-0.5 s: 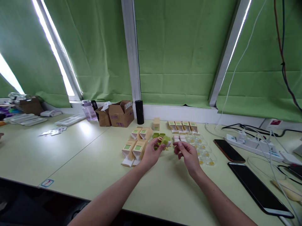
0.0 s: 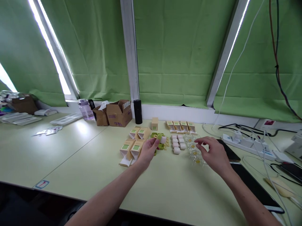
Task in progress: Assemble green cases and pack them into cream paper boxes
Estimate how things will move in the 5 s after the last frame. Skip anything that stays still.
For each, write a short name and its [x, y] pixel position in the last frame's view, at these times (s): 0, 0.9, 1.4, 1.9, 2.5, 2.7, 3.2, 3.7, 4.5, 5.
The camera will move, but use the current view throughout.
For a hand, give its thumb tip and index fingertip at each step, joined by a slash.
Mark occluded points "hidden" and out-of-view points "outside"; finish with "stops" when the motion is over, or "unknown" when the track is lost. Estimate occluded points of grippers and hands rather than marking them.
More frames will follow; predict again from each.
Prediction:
green case lid with ring and white insert: [159, 138] [156, 136] [157, 136] [157, 137] [158, 138] [159, 140] [162, 142] [164, 143] [164, 146] [165, 146]
clear plastic case base: [198, 160] [177, 141] [170, 147] [167, 149] [169, 149] [169, 148] [167, 150] [168, 149] [166, 152] [166, 152]
left hand: [161, 139]/[162, 144] [157, 137]/[159, 139] [157, 137]/[159, 140] [158, 137]/[159, 139] [158, 139]/[160, 138] [159, 139]/[160, 141] [162, 141]/[163, 145] [166, 144]/[166, 143] stops
right hand: [197, 144]/[194, 143] [183, 143]/[182, 140] [176, 145]/[172, 141] [164, 154]/[169, 141] [168, 151]/[171, 142] [172, 148]/[172, 141] [170, 149]/[170, 142] [171, 149]/[171, 142] [167, 152]/[167, 142] [167, 152]/[167, 143]

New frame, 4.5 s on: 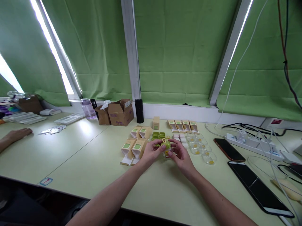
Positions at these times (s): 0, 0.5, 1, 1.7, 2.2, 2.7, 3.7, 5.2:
green case lid with ring and white insert: [166, 145] [166, 145] [168, 143] [170, 143] [173, 143] [171, 143] [168, 152] [168, 158]
clear plastic case base: [168, 151] [167, 151] [168, 148] [170, 147] [177, 144] [174, 146] [168, 157] [168, 164]
left hand: [168, 145]/[168, 143] [168, 146]/[167, 142] [167, 147]/[166, 140] [170, 148]/[167, 140] [166, 145]/[166, 141] [168, 147]/[165, 138] [169, 161]/[171, 149] [170, 157]/[169, 151]
right hand: [168, 151]/[169, 142] [168, 151]/[168, 142] [170, 148]/[172, 139] [173, 145]/[172, 139] [178, 144]/[176, 140] [177, 146]/[177, 138] [181, 143]/[183, 137] [173, 129]/[174, 134]

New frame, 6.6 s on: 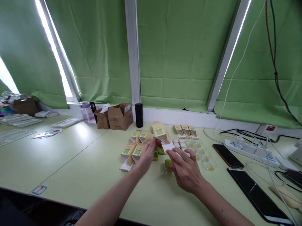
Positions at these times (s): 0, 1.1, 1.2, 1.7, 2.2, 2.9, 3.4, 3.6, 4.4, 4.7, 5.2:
cream paper box: [161, 134] [174, 157] [174, 158] [173, 158] [171, 150] [169, 147] [172, 146] [173, 145] [171, 148] stops
left hand: [154, 138]/[162, 139] [162, 155]/[169, 153] [162, 155]/[167, 152] [162, 155]/[167, 153] [170, 158]/[167, 144] [166, 149]/[161, 138] [166, 149]/[162, 140] [167, 153]/[164, 140] [167, 154]/[168, 146] stops
right hand: [172, 163]/[166, 158] [182, 160]/[178, 149] [182, 159]/[178, 152] [182, 161]/[178, 154] [181, 159]/[184, 144] [178, 159]/[175, 147] [180, 155]/[174, 147] [181, 153]/[175, 145] [177, 156]/[174, 146] stops

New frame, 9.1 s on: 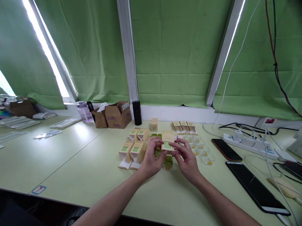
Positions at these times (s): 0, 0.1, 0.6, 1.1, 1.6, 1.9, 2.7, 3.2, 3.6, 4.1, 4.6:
green case lid with ring and white insert: [168, 161] [168, 161] [168, 161] [168, 161] [171, 158] [176, 155] [176, 155] [176, 154] [178, 151] [177, 144] [177, 144]
clear plastic case base: [168, 167] [168, 167] [168, 167] [168, 167] [171, 164] [175, 161] [176, 161] [175, 161] [177, 157] [171, 146] [172, 147]
cream paper box: [168, 142] [168, 142] [168, 135] [159, 138] [159, 142] [166, 153] [166, 157] [165, 159] [166, 159] [168, 161] [168, 162]
left hand: [165, 150]/[164, 145] [165, 150]/[164, 145] [164, 150]/[163, 138] [161, 144]/[155, 135] [161, 147]/[156, 137] [162, 157]/[161, 144] [163, 154]/[168, 154] [159, 151]/[165, 142] [158, 156]/[164, 140] [160, 158]/[167, 141] [160, 159]/[166, 142]
right hand: [173, 151]/[169, 144] [174, 150]/[169, 145] [170, 155]/[166, 145] [172, 160]/[166, 148] [176, 163]/[170, 156] [181, 160]/[176, 154] [179, 160]/[176, 155] [180, 160]/[176, 154] [180, 157]/[178, 151] [177, 149]/[178, 139] [177, 149]/[177, 139]

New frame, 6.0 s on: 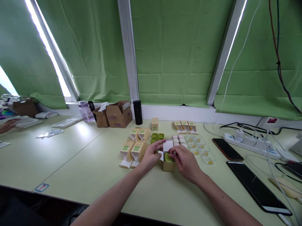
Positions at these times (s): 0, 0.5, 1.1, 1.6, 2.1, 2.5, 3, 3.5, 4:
left hand: [161, 158]/[167, 141] [161, 158]/[167, 141] [161, 157]/[167, 141] [161, 154]/[167, 141] [165, 154]/[166, 142] [169, 154]/[166, 143] stops
right hand: [173, 154]/[170, 156] [172, 154]/[171, 156] [172, 153]/[171, 156] [180, 147]/[177, 146] [177, 149]/[176, 146] [177, 151]/[177, 146] [178, 154]/[176, 146] [173, 152]/[175, 146] [171, 154]/[173, 148]

